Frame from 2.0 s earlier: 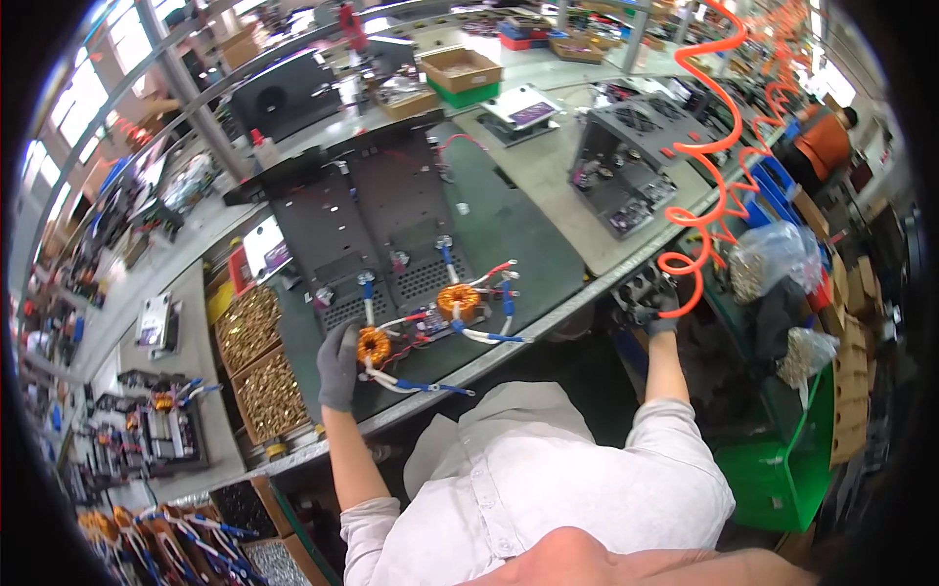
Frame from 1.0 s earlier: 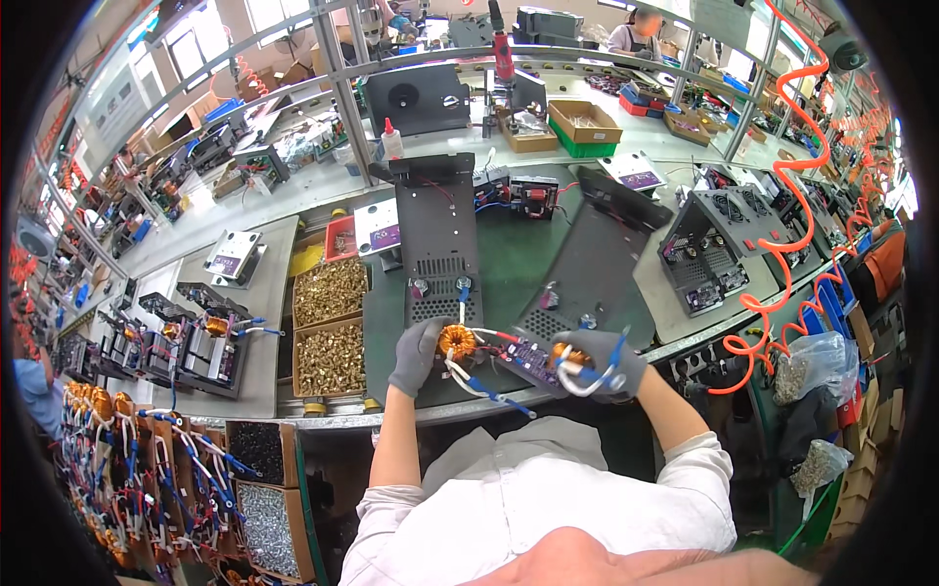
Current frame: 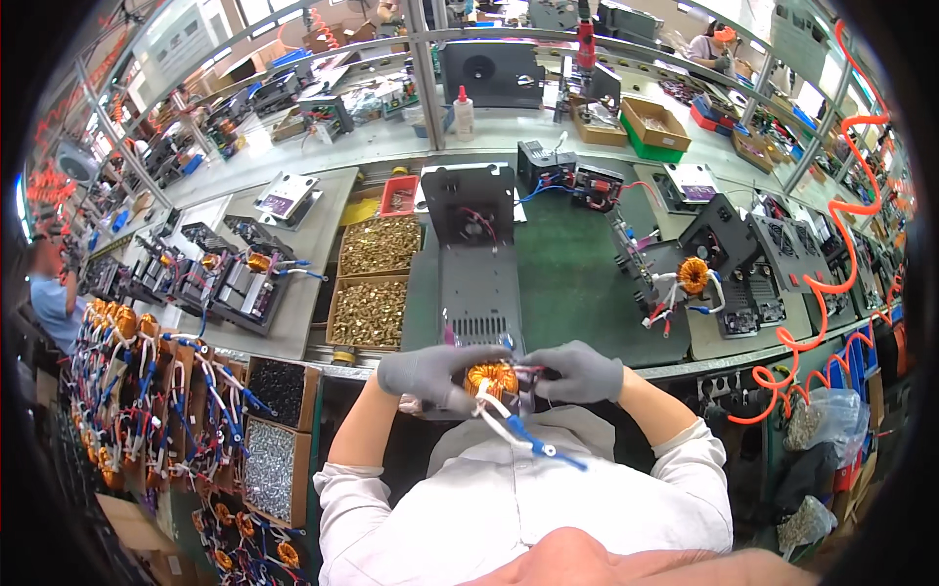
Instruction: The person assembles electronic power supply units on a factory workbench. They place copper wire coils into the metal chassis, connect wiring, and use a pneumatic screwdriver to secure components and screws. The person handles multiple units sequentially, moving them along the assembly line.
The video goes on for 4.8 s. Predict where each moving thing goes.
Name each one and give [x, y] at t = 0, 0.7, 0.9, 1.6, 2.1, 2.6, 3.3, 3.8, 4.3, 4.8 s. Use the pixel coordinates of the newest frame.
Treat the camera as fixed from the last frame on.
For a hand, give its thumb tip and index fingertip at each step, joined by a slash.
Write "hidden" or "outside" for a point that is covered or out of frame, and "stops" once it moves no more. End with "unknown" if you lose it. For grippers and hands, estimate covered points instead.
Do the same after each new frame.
dark metal chassis with copper coil: [477, 293] [485, 304] [487, 307] [490, 302] [493, 305] [482, 280] [435, 301] [423, 289] [446, 280] [446, 280]
dark metal chassis with copper coil: [690, 264] [690, 264] [690, 264] [690, 264] [690, 264] [690, 264] [690, 264] [690, 264] [696, 262] [670, 289]
left hand: [474, 409]/[500, 354] [423, 295]/[427, 294] [425, 298]/[429, 295] [386, 362]/[379, 342] [531, 411]/[508, 387] [486, 319]/[460, 314] [294, 367]/[304, 351] [548, 373]/[550, 350] [612, 249]/[618, 225] [564, 317]/[567, 315]
right hand: [539, 391]/[522, 364] [568, 327]/[554, 324] [584, 346]/[567, 352] [479, 340]/[480, 317] [498, 341]/[484, 313] [493, 318]/[483, 301] [441, 357]/[473, 325] [439, 305]/[435, 269] [701, 326]/[693, 316] [659, 345]/[673, 317]

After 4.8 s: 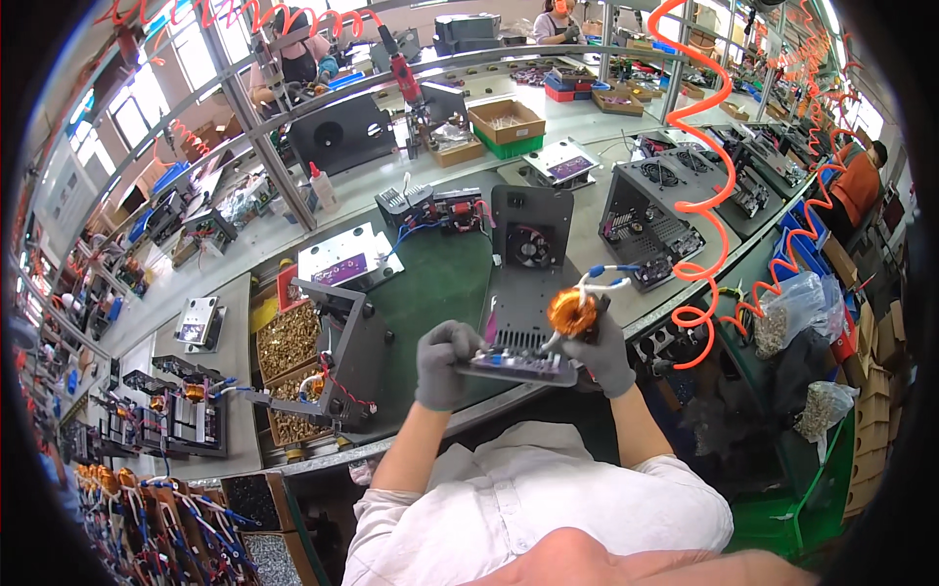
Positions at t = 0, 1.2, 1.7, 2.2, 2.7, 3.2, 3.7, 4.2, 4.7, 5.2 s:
dark metal chassis with copper coil: [525, 293] [517, 312] [516, 310] [518, 312] [524, 285] [493, 288] [503, 310] [493, 271] stops
left hand: [454, 352]/[457, 349] [479, 286]/[477, 257] [504, 303]/[494, 275] [436, 344]/[407, 319] [560, 332]/[530, 323] [477, 298]/[457, 296] [346, 358]/[321, 347] [342, 366]/[325, 346] [336, 361]/[316, 344] [463, 287]/[464, 270]
right hand: [565, 338]/[569, 305] [510, 338]/[522, 306] [511, 336]/[519, 303] [507, 345]/[505, 331] [532, 341]/[513, 332] [517, 352]/[519, 312] [488, 337]/[525, 325] [502, 301]/[504, 281] [484, 274]/[493, 272] [490, 276]/[499, 274]

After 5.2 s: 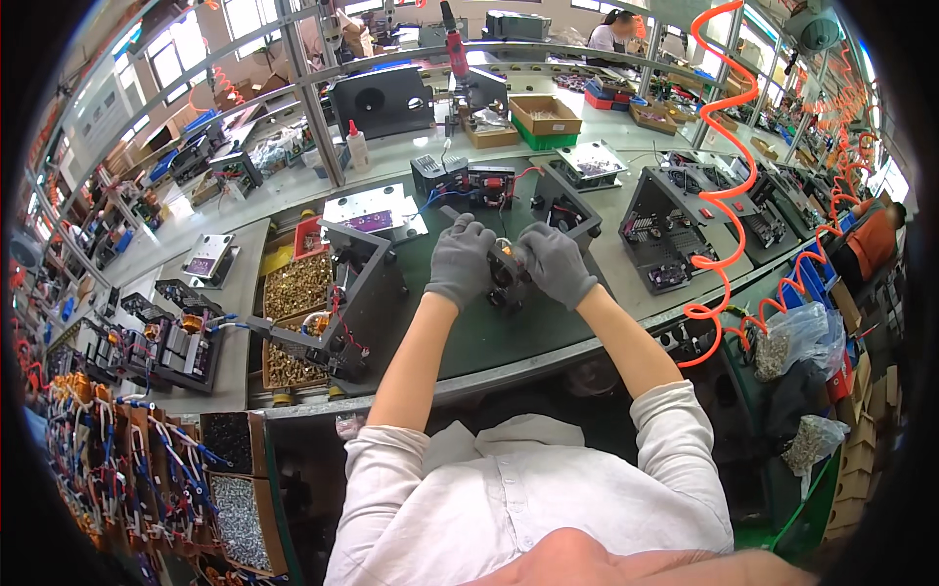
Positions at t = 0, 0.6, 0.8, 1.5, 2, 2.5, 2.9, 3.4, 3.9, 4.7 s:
pneumatic screwdriver: hidden hidden hidden hidden [528, 360] [530, 366] [518, 380] [495, 400] [484, 409] [465, 390]
left hand: [487, 253]/[491, 237] [473, 256]/[483, 231] [469, 292]/[471, 263] [234, 488]/[228, 484] [232, 511]/[228, 503] [241, 474]/[238, 465] [422, 335]/[422, 323] [386, 362]/[391, 355] [398, 369]/[393, 352] [343, 294]/[328, 313]
right hand: [517, 244]/[525, 244] [637, 270]/[622, 273] [645, 385]/[631, 387] [655, 379]/[640, 383] [554, 377]/[520, 341] [547, 376]/[516, 346] [524, 395]/[507, 361] [509, 413]/[471, 393] [495, 427]/[459, 399] [460, 405]/[432, 374]

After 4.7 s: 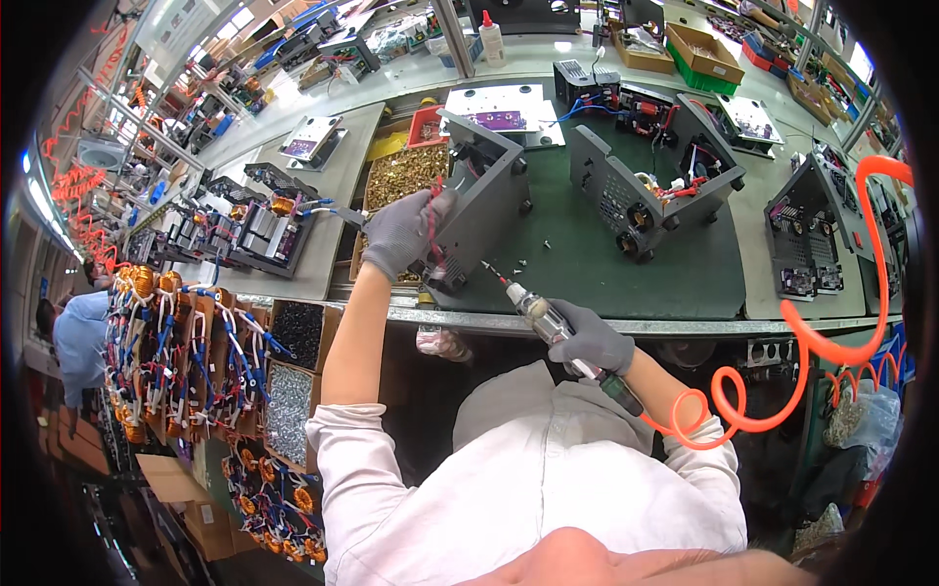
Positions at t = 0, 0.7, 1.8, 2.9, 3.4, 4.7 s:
pneumatic screwdriver: [565, 337] [549, 327] [578, 353] [563, 345] [542, 328] [631, 361]
left hand: [454, 199]/[432, 216] [433, 181]/[427, 209] [479, 280]/[502, 289] [420, 219]/[422, 211] [413, 217]/[409, 223] [532, 269]/[534, 258]
right hand: [555, 353]/[535, 309] [536, 338]/[516, 299] [568, 352]/[553, 334] [555, 360]/[533, 314] [533, 344]/[509, 301] [631, 374]/[602, 335]

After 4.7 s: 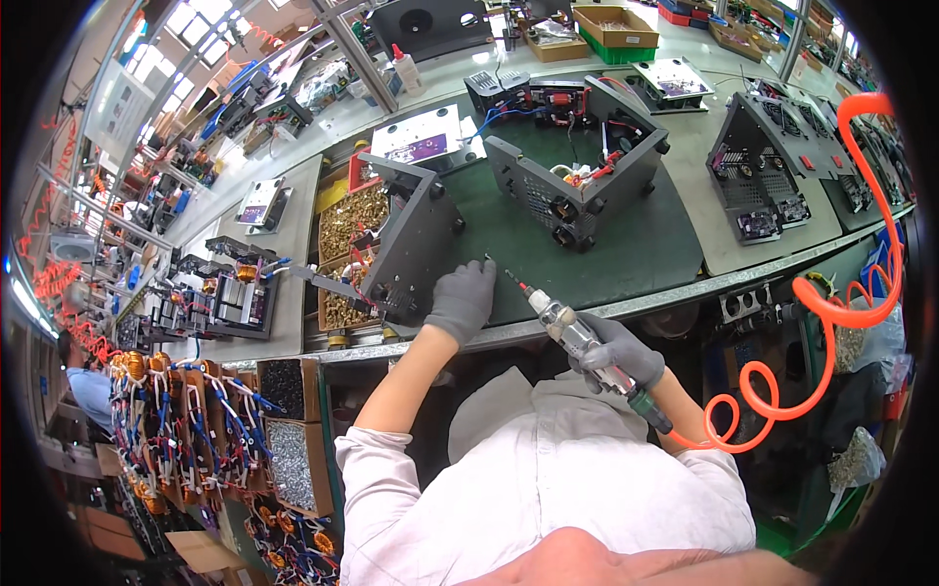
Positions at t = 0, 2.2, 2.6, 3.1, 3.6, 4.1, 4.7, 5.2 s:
dark metal chassis with copper coil: [582, 168] [600, 172] [604, 172] [597, 171] [583, 168] stops
pneumatic screwdriver: [590, 349] [660, 312] [664, 312] [682, 300] [678, 322] [645, 348] [637, 350] [654, 340]
small silver screw: [487, 256] [487, 256] [487, 256] [487, 256] [487, 256] [509, 256] [541, 255] [568, 240]
left hand: [483, 282]/[483, 271] [609, 161]/[575, 173] [604, 157]/[573, 174] [599, 153]/[571, 170] [530, 175]/[512, 153] [479, 260]/[477, 260] [524, 246]/[538, 243] [553, 238]/[564, 231]
right hand: [588, 362]/[558, 330] [643, 336]/[625, 294] [641, 320]/[622, 283] [650, 307]/[629, 271] [654, 327]/[625, 293] [625, 364]/[593, 320] [622, 371]/[588, 316] [631, 365]/[607, 303]

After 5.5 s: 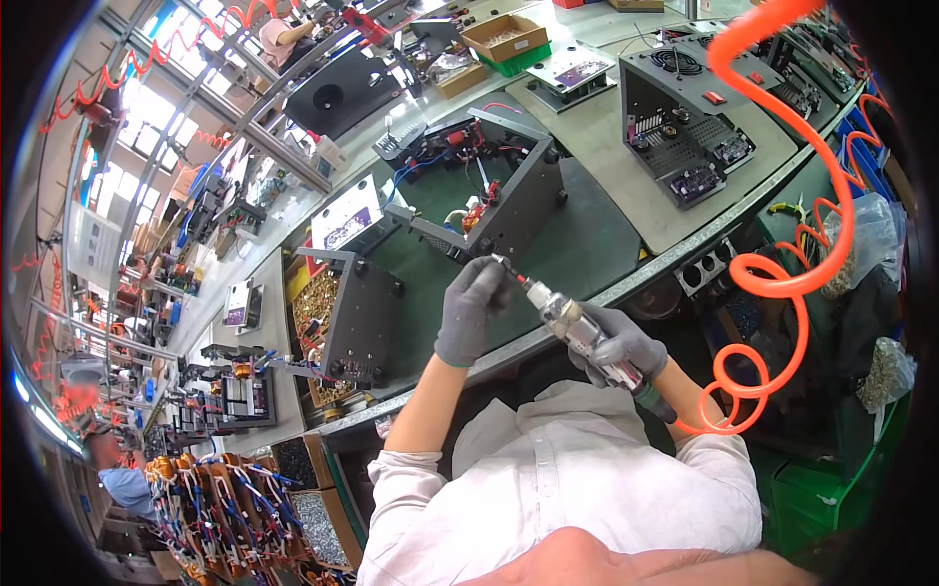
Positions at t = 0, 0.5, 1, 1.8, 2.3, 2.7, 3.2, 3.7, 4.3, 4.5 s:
dark metal chassis with copper coil: [348, 319] [348, 319] [348, 319] [348, 319] [348, 319] [348, 319] [341, 326] [383, 364] [386, 326] [395, 324]
dark metal chassis with copper coil: [491, 198] [498, 196] [500, 194] [500, 212] [517, 269] [482, 215] [476, 233] stops
pneumatic screwdriver: [594, 344] [589, 314] [595, 311] [717, 312] [695, 299] hidden hidden hidden hidden hidden
small silver screw: [497, 258] [504, 235] hidden hidden hidden hidden hidden hidden hidden hidden
left hand: [491, 269]/[496, 262] [457, 205]/[459, 211] [476, 207]/[470, 185] [460, 210]/[457, 229] [472, 339]/[471, 330] [464, 336]/[434, 312] [313, 348]/[320, 358] [360, 437]/[369, 430] [356, 361]/[349, 347] [362, 357]/[366, 350]
right hand: [598, 358]/[558, 323] [580, 324]/[556, 292] [580, 309]/[554, 284] [716, 289]/[708, 304] [624, 229]/[609, 226] [580, 176]/[572, 193] [478, 282]/[472, 286] [418, 295]/[408, 301] [383, 377]/[362, 356] [384, 282]/[376, 264]

